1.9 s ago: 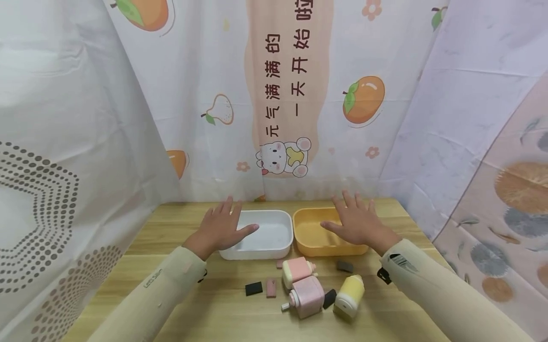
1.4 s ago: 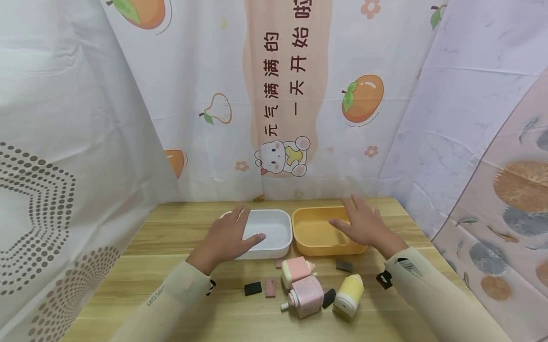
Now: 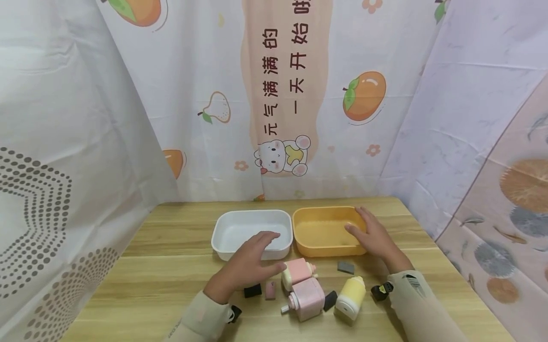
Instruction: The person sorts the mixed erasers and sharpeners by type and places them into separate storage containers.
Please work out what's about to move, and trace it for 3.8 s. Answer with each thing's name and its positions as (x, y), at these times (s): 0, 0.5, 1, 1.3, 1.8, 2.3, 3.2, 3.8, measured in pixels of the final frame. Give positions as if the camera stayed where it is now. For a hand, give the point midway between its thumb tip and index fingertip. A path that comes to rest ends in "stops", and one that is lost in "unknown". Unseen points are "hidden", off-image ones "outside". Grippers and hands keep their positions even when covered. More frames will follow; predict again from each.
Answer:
left hand: (281, 252) (292, 268) (294, 274) (294, 276) (294, 276) (293, 277) (292, 276) (293, 272)

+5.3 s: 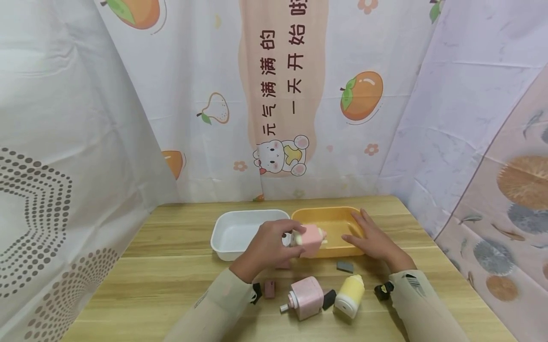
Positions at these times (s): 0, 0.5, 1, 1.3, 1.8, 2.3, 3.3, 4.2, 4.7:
peach-pink and cream pencil sharpener: (309, 239) (312, 231) (316, 224) (317, 222) (316, 215) (316, 214) (315, 215) (314, 222) (314, 223)
left hand: (304, 243) (307, 235) (313, 228) (314, 224) (312, 217) (312, 211) (311, 210) (310, 219) (308, 221)

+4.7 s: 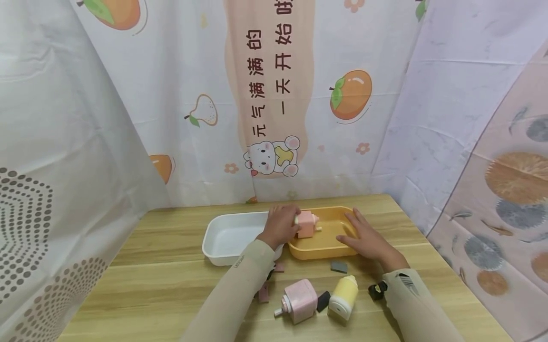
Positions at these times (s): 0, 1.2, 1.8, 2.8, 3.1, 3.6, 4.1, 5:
left hand: (300, 222) (295, 219) (289, 222) (291, 242) (291, 251) (298, 266) (307, 289) (303, 303)

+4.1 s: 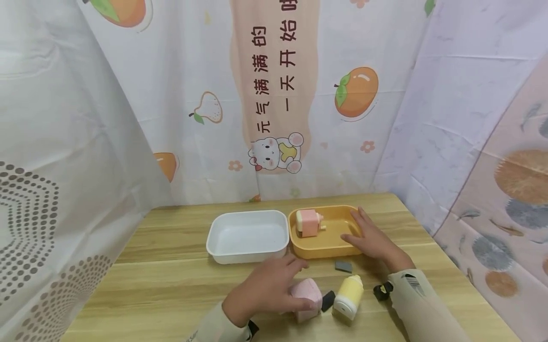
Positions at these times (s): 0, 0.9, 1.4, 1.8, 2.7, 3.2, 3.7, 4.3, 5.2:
pale pink crank pencil sharpener: (306, 298) (305, 299) (304, 300) (304, 300) (303, 289) (304, 288) (305, 281) (304, 268) (305, 245)
left hand: (311, 288) (307, 302) (306, 304) (305, 303) (303, 293) (303, 292) (305, 285) (306, 272) (306, 248)

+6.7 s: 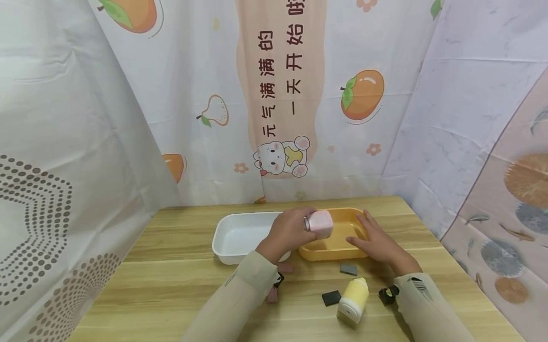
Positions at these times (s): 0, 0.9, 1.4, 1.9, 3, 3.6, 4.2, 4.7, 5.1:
pale pink crank pencil sharpener: (319, 224) (327, 231) (332, 232) (336, 230) stops
left hand: (316, 226) (328, 233) (337, 237) (340, 234) (346, 229) (345, 232) (344, 230) (343, 230) (336, 231)

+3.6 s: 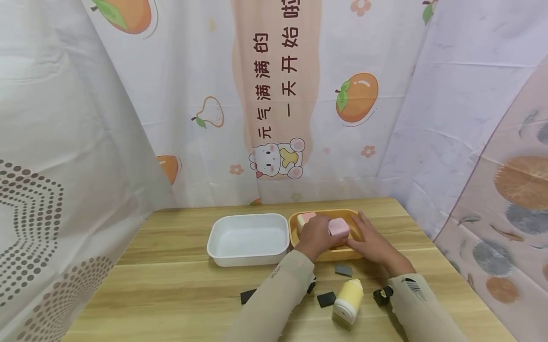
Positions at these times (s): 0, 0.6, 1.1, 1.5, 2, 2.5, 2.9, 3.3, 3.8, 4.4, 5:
left hand: (340, 233) (339, 232) (338, 231) (332, 232) (326, 238) (323, 246) (321, 249) (328, 258) (338, 269) (354, 290) (362, 302)

